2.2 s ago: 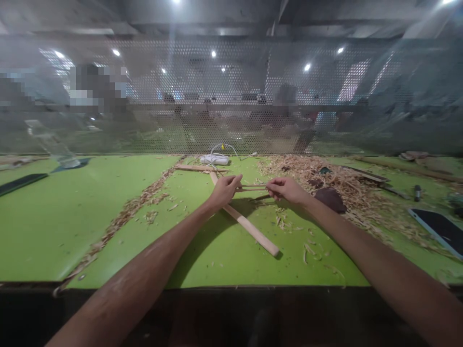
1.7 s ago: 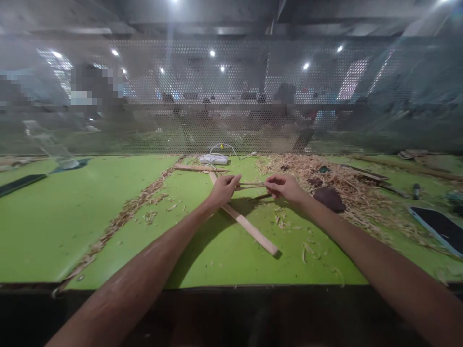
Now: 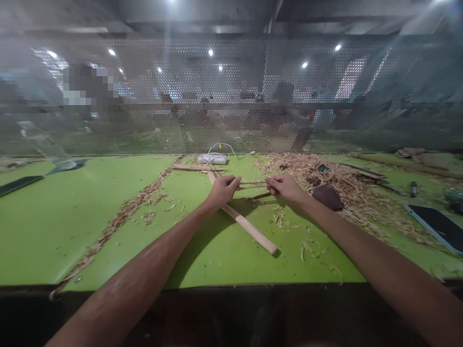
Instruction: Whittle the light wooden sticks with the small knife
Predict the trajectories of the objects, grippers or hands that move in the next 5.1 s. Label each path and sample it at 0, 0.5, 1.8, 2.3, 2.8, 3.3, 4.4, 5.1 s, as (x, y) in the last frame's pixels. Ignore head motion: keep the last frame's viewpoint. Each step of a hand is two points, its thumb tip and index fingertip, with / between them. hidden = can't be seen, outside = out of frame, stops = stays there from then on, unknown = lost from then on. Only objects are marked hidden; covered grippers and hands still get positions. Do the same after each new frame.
right hand: (260, 177)/(269, 190) (260, 181)/(266, 181) (261, 178)/(266, 184) (261, 178)/(269, 187) (260, 178)/(269, 184) (260, 179)/(269, 188) (262, 175)/(267, 182) (262, 176)/(266, 176)

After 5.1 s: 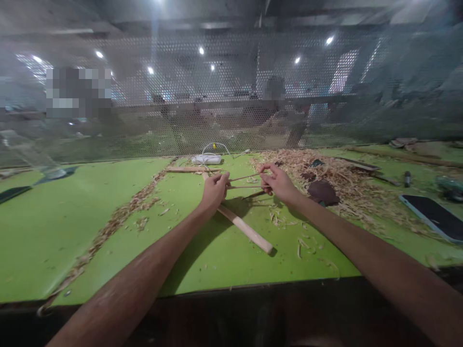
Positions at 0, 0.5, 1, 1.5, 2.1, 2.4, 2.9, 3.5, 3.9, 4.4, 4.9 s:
right hand: (256, 174)/(260, 173) (257, 167)/(266, 181) (253, 176)/(258, 182) (253, 177)/(257, 178) (252, 175)/(264, 187) (252, 175)/(259, 183) (249, 187)/(252, 184) (250, 188)/(255, 177) (253, 178)/(256, 183) (254, 171)/(270, 183) (254, 179)/(261, 181)

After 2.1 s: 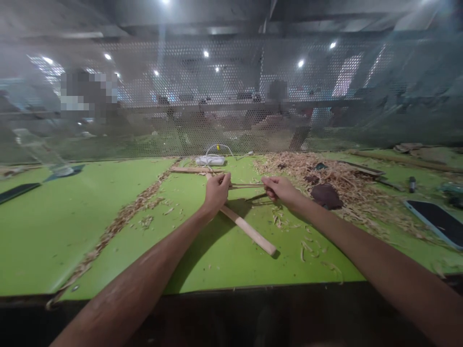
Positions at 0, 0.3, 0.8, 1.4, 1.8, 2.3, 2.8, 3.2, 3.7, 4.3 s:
left hand: (231, 171)/(228, 185) (231, 169)/(227, 185) (229, 172)/(226, 185) (233, 176)/(229, 188) (234, 178)/(229, 189) (234, 176)/(229, 187) (233, 174)/(228, 186) (229, 173)/(225, 186) (236, 179)/(231, 189) (232, 178)/(230, 188)
right hand: (256, 177)/(267, 189) (256, 177)/(263, 185) (253, 189)/(255, 186) (253, 190)/(259, 179) (257, 180)/(260, 185) (257, 173)/(273, 185) (257, 181)/(265, 183) (256, 180)/(266, 188) (257, 178)/(272, 188) (257, 181)/(264, 181)

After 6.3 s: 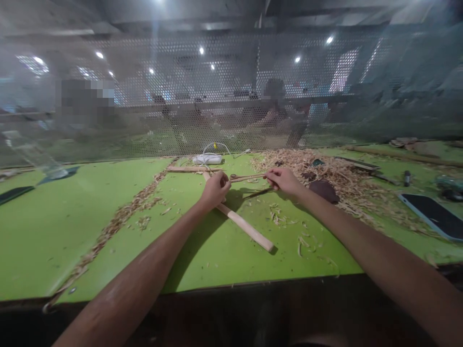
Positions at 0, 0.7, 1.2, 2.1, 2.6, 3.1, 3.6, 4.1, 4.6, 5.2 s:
thin light wooden stick: (247, 176) (246, 183) (236, 165) (238, 176) (238, 180) (240, 181) (246, 181) (244, 185) (245, 182) (250, 184)
thin light wooden stick: (248, 179) (248, 184) (255, 181) (255, 177) (253, 181) (255, 191) (267, 204) (272, 216) (273, 213) (272, 205)
left hand: (229, 182)/(228, 183) (235, 191)/(235, 193) (228, 175)/(223, 176) (227, 172)/(224, 176) (226, 173)/(224, 178) (227, 171)/(225, 180) (235, 174)/(233, 177) (238, 175)/(235, 180) (238, 173)/(236, 176) (238, 182)/(237, 185)
right hand: (262, 174)/(265, 179) (260, 178)/(260, 182) (270, 170)/(270, 172) (266, 173)/(269, 172) (267, 172)/(268, 172) (263, 173)/(267, 176) (257, 177)/(260, 183) (251, 189)/(257, 196) (251, 186)/(260, 195) (255, 178)/(265, 185)

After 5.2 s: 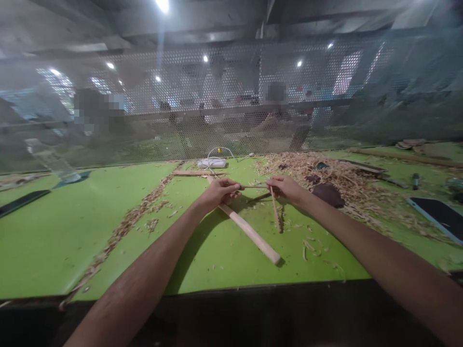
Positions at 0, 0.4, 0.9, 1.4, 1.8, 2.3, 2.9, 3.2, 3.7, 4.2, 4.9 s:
left hand: (242, 185)/(241, 188) (242, 185)/(242, 188) (245, 189)/(244, 187) (243, 189)/(240, 188) (245, 194)/(242, 192) (244, 196)/(244, 193) (247, 191)/(246, 190) (245, 192)/(247, 192) (244, 186)/(245, 189) stops

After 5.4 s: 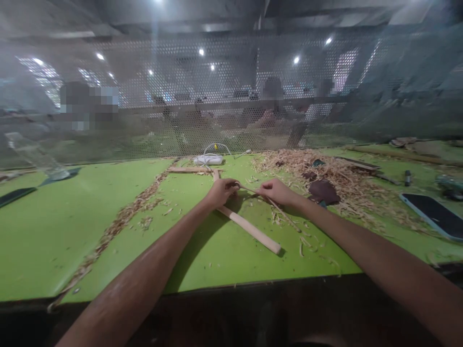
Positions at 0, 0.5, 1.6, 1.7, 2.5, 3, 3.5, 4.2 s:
thin light wooden stick: (247, 190) (248, 187) (248, 186) (249, 187) (254, 178) (253, 180) (254, 180) (250, 179)
thin light wooden stick: (284, 213) (285, 211) (284, 211) (285, 211) (287, 195) (255, 179) stops
left hand: (241, 187)/(242, 188) (242, 185)/(241, 183) (241, 182)/(240, 180) (241, 181)/(239, 180) (235, 178)/(231, 178) stops
right hand: (251, 191)/(265, 199) (252, 190)/(265, 197) (251, 191)/(263, 198) (250, 191)/(262, 198) (268, 163)/(270, 173) (266, 171)/(269, 172) (266, 171)/(270, 171) (264, 175)/(265, 177)

